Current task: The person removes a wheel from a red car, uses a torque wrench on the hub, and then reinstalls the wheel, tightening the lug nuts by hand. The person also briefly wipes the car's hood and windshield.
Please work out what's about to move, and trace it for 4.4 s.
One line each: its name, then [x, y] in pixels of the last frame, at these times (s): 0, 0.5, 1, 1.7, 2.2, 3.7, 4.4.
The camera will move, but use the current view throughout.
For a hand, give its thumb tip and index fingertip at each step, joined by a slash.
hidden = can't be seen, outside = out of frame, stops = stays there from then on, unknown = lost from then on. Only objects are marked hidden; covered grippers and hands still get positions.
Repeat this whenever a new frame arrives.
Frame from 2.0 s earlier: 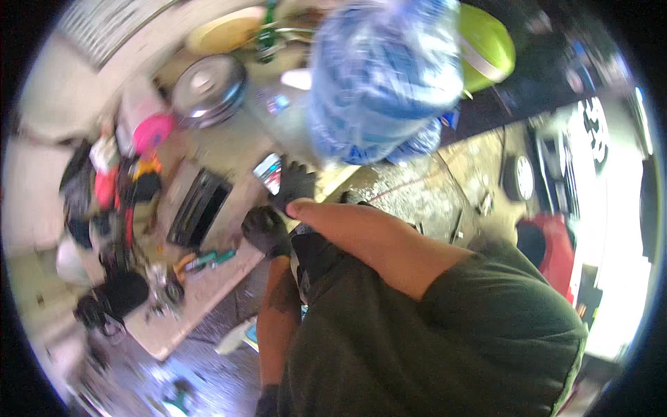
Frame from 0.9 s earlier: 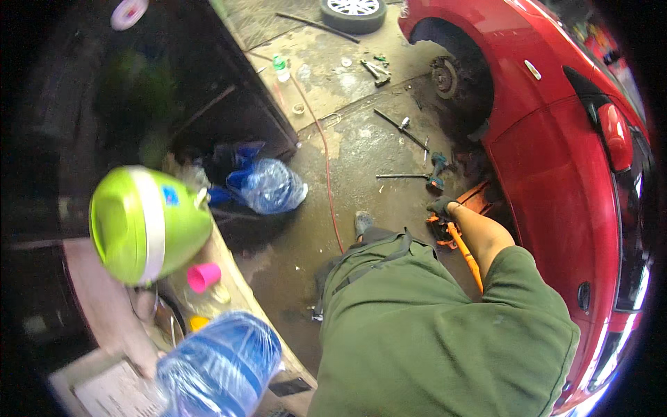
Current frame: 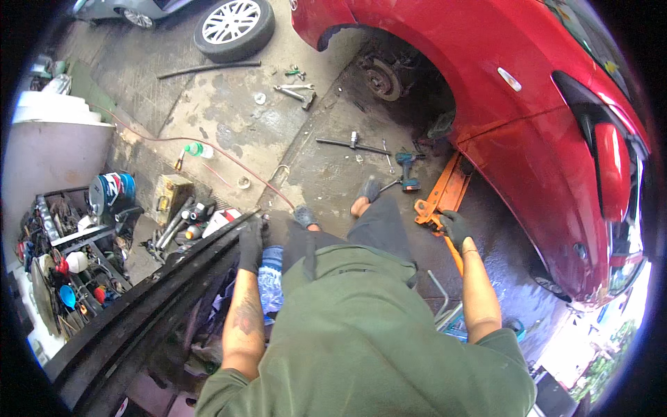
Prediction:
left hand: [265, 223]/[265, 222] [333, 159]/[331, 160] [329, 141]/[334, 142] [322, 142]/[324, 147] [350, 126]/[346, 130] [355, 68]/[357, 62] [364, 68]/[366, 63]
right hand: [438, 217]/[440, 212] [403, 160]/[401, 160] [393, 167]/[394, 169] [416, 159]/[420, 156] [413, 163]/[416, 165] [375, 143]/[376, 133] [371, 147]/[374, 135]

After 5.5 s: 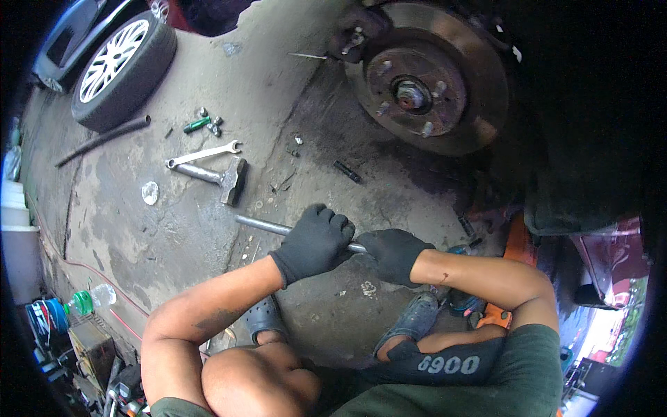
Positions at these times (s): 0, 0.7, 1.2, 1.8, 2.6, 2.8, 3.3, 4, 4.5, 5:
long steel breaker bar with socket: [349, 246] [449, 218] [509, 195] [457, 198] [390, 205] [399, 206] [475, 195] [403, 174] [429, 209] [475, 204]
left hand: [343, 258]/[356, 228] [361, 152]/[355, 157] [380, 112]/[386, 109] [410, 111]/[412, 118] [415, 124]/[384, 104] [405, 137]/[380, 127] [407, 108]/[416, 117] [422, 127]/[391, 107] [404, 125]/[391, 129] [427, 114]/[426, 121]
right hand: [363, 259]/[364, 250] [521, 301]/[519, 256] [572, 258]/[572, 209] [501, 278]/[509, 276] [383, 231]/[383, 237] [398, 239]/[404, 238] [543, 285]/[547, 269] [401, 251]/[404, 247] [448, 269]/[455, 267] [518, 288]/[523, 288]

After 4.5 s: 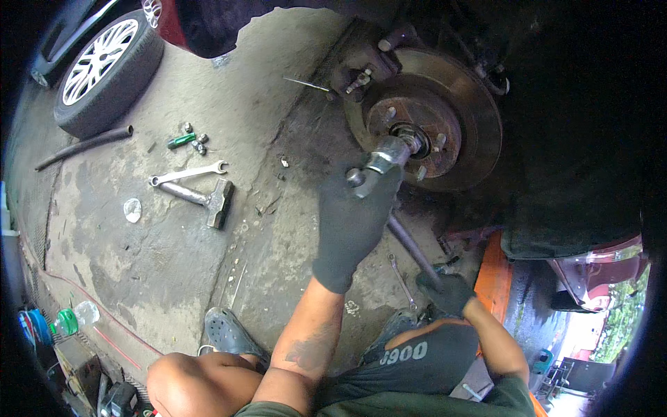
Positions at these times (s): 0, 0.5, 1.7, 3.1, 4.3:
long steel breaker bar with socket: [406, 238] [450, 234] [447, 235] [439, 240] [380, 227]
left hand: [394, 171]/[379, 171] [416, 162]/[414, 166] [404, 163]/[405, 160] [403, 157]/[405, 159] [410, 172]/[385, 155]
right hand: [423, 289]/[430, 286] [490, 304]/[494, 304] [511, 311]/[517, 309] [475, 310]/[481, 298] [371, 257]/[375, 258]

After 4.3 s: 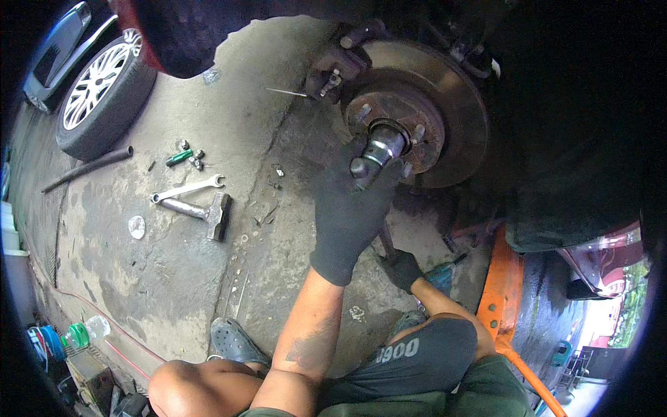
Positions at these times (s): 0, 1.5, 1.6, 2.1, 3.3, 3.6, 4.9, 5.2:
long steel breaker bar with socket: [384, 229] [395, 233] [393, 237] [448, 249] [438, 240] [440, 248] [531, 235] [479, 244]
steel sledge hammer with metal handle: [194, 211] [194, 211] [194, 211] [194, 211] [194, 211] [194, 211] [214, 234] [212, 254]
left hand: [401, 169]/[375, 154] [398, 166]/[371, 148] [394, 167]/[373, 158] [384, 152]/[391, 153] [367, 156]/[365, 160] [362, 156]/[362, 168] [200, 217]/[197, 214] [223, 264]/[224, 273]
right hand: [380, 260]/[385, 261] [394, 269]/[399, 270] [396, 273]/[403, 275] [520, 318]/[530, 309] [476, 299]/[487, 297] [469, 293]/[477, 295] [523, 297]/[528, 286] [494, 299]/[503, 304]

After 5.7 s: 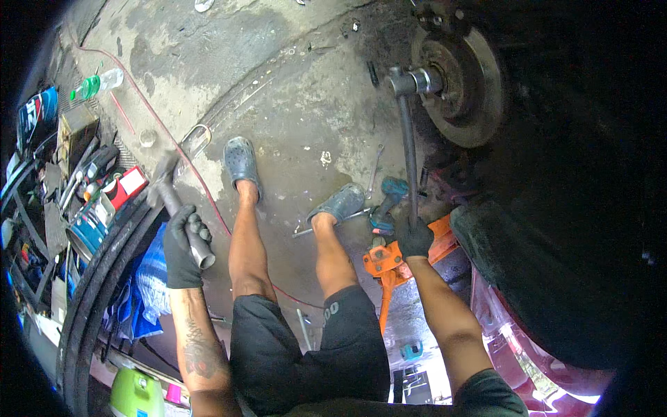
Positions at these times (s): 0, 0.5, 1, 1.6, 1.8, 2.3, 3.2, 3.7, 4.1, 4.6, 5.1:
long steel breaker bar with socket: [409, 146] [405, 142] [398, 146] [408, 142] [405, 140] [398, 145] [510, 306] [510, 306] [510, 306] [510, 306] hidden
steel sledge hammer with metal handle: [178, 211] [352, 203] [353, 176] [290, 180] [286, 137] [242, 86] [242, 86] [242, 86] hidden hidden hidden
left hand: [187, 204]/[190, 212] [369, 188]/[375, 194] [344, 175]/[342, 185] [295, 197]/[289, 207] [287, 154]/[275, 162] [195, 197]/[183, 181] unknown

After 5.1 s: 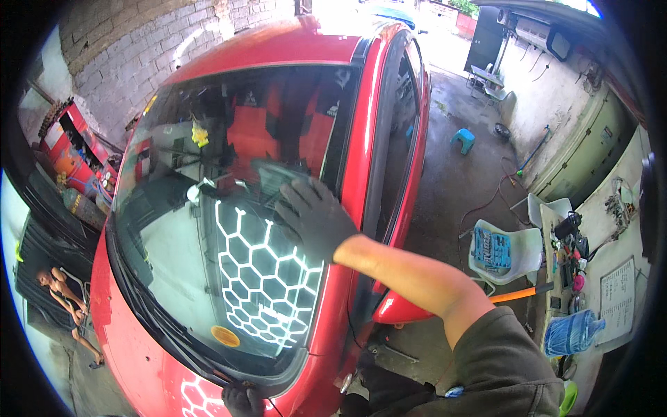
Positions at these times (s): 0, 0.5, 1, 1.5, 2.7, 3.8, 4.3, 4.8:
right hand: [288, 229]/[282, 204] [290, 241]/[283, 215] [292, 242]/[287, 218] [295, 245]/[292, 221] [300, 233]/[294, 222] [309, 242]/[326, 243] [300, 246]/[326, 245] [305, 249]/[327, 248]

